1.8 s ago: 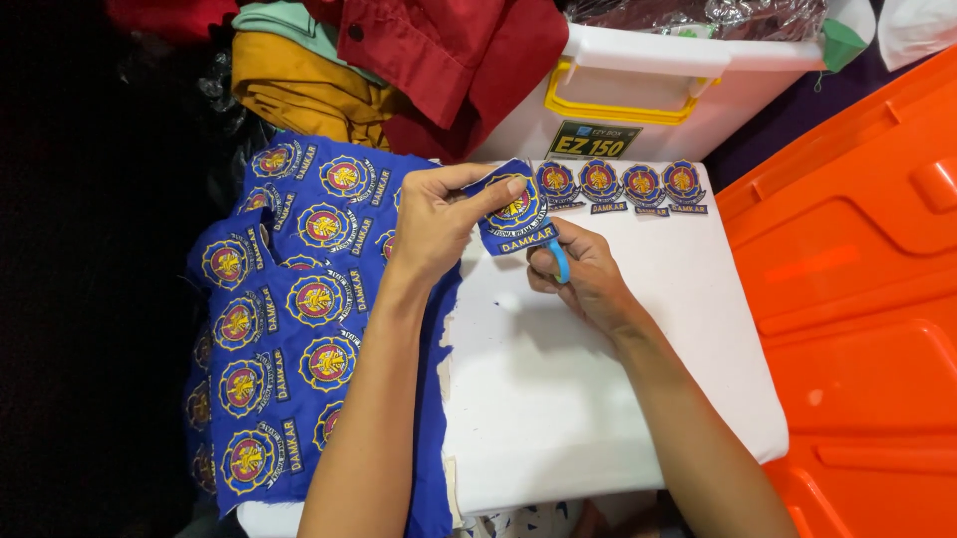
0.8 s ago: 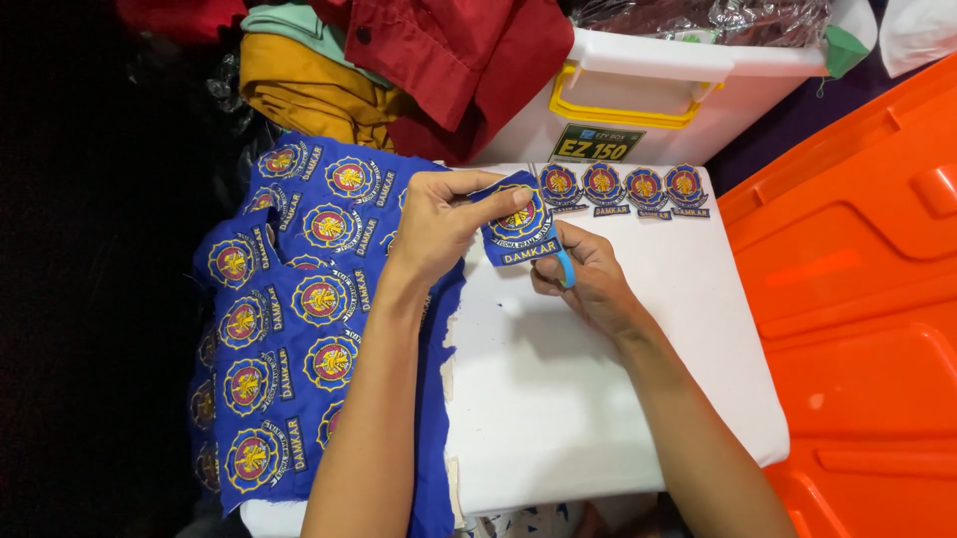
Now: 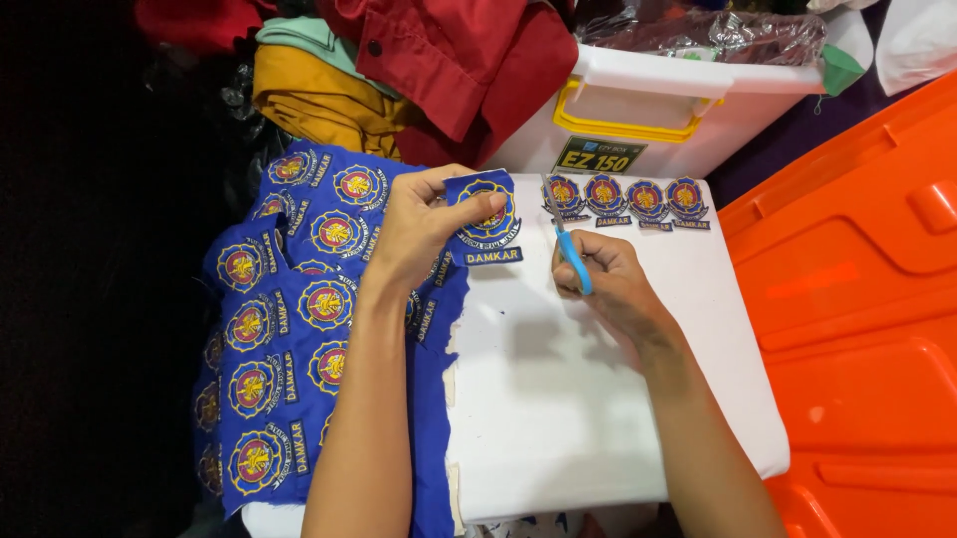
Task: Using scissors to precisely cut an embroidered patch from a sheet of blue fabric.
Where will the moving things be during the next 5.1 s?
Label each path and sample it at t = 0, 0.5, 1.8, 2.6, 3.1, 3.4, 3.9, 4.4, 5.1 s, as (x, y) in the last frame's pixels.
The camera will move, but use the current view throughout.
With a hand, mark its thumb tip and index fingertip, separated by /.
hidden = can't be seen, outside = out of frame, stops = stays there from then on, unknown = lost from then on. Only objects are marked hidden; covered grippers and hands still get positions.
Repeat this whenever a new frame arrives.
blue embroidered DAMKAR patch: (484, 215) (491, 211) (499, 200) (497, 199) (497, 200) (497, 198) (499, 200) (498, 197) (501, 205)
small blue-handled scissors: (565, 239) (551, 249) stops
left hand: (511, 203)/(502, 190) (519, 204)/(512, 188) (525, 207)/(507, 162) (522, 205)/(506, 159) (521, 208)/(505, 161) (521, 207)/(505, 161) (523, 208)/(507, 163) (526, 206)/(507, 164) (524, 210)/(508, 173)
right hand: (550, 267)/(575, 276) (536, 279)/(557, 278) stops

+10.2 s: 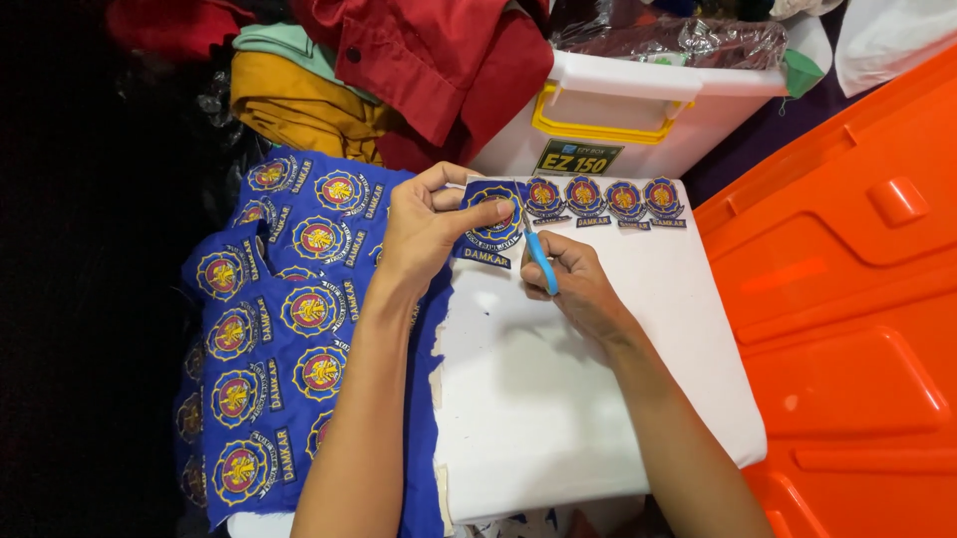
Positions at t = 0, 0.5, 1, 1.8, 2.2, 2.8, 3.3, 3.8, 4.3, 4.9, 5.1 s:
left hand: (513, 211)/(491, 189) (507, 217)/(487, 189) (508, 207)/(493, 183) (515, 207)/(491, 155) (511, 211)/(488, 158) (502, 217)/(484, 168) (498, 217)/(482, 166) (503, 221)/(486, 170) (502, 221)/(486, 171) (505, 209)/(497, 200) (505, 211)/(497, 209)

